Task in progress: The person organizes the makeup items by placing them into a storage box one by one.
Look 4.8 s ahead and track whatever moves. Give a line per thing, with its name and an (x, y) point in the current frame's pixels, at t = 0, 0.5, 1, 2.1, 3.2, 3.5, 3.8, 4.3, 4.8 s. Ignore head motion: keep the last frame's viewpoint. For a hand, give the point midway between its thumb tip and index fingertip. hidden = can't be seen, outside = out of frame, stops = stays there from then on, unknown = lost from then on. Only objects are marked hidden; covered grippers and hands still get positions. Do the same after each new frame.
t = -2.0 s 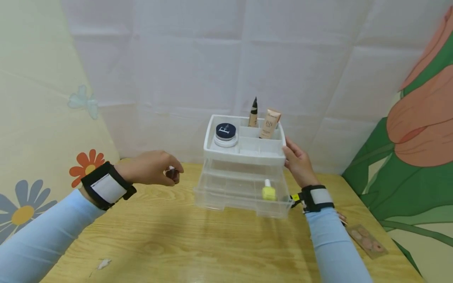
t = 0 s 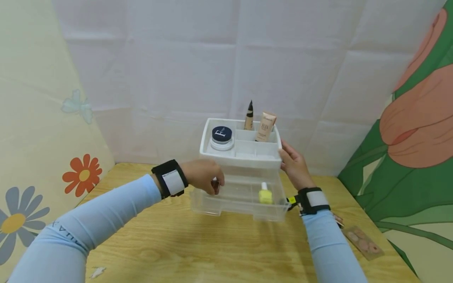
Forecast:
clear plastic top drawer: (239, 197) (239, 197) (239, 197) (239, 196) (240, 189) (240, 184) (240, 179) (240, 172) (240, 172)
left hand: (226, 194) (229, 191) (236, 180) (251, 211) (252, 195) (249, 187) (248, 181) (249, 171) (249, 170)

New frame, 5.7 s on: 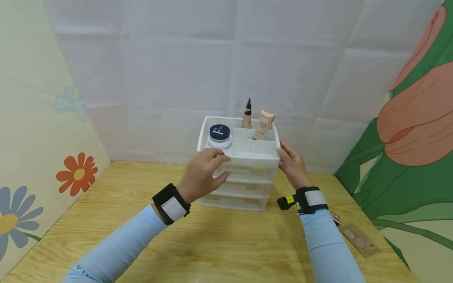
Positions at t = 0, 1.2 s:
left hand: (238, 166) (214, 137)

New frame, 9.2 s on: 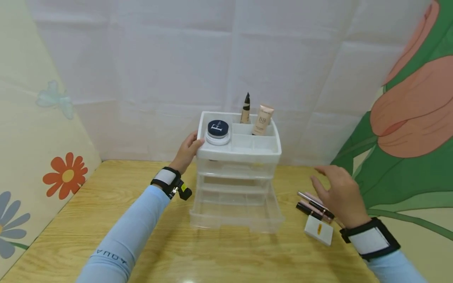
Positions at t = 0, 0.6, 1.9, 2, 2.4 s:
pink makeup pen: (319, 201) (319, 201) (321, 198) (321, 198) (322, 186)
right hand: (321, 174) (326, 191) (327, 197) (327, 196) (328, 187)

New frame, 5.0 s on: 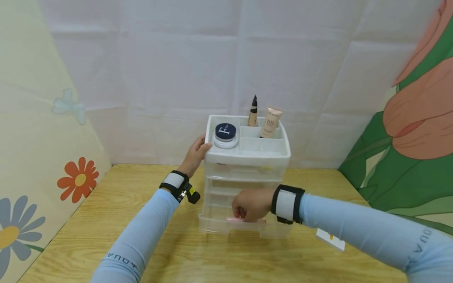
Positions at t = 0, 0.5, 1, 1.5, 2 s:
right hand: (252, 220) (251, 220) (253, 220) (263, 207) (297, 188)

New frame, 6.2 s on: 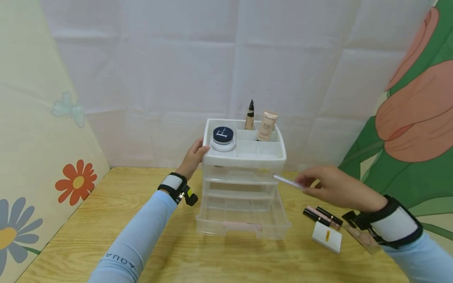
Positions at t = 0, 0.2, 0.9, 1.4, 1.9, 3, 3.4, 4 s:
slim silver makeup pencil: (299, 186) (281, 191) (249, 206) (245, 212) (242, 215) (242, 220) stops
right hand: (308, 189) (289, 195) (258, 209) (256, 214) (254, 216) (255, 221) (259, 210) (293, 194)

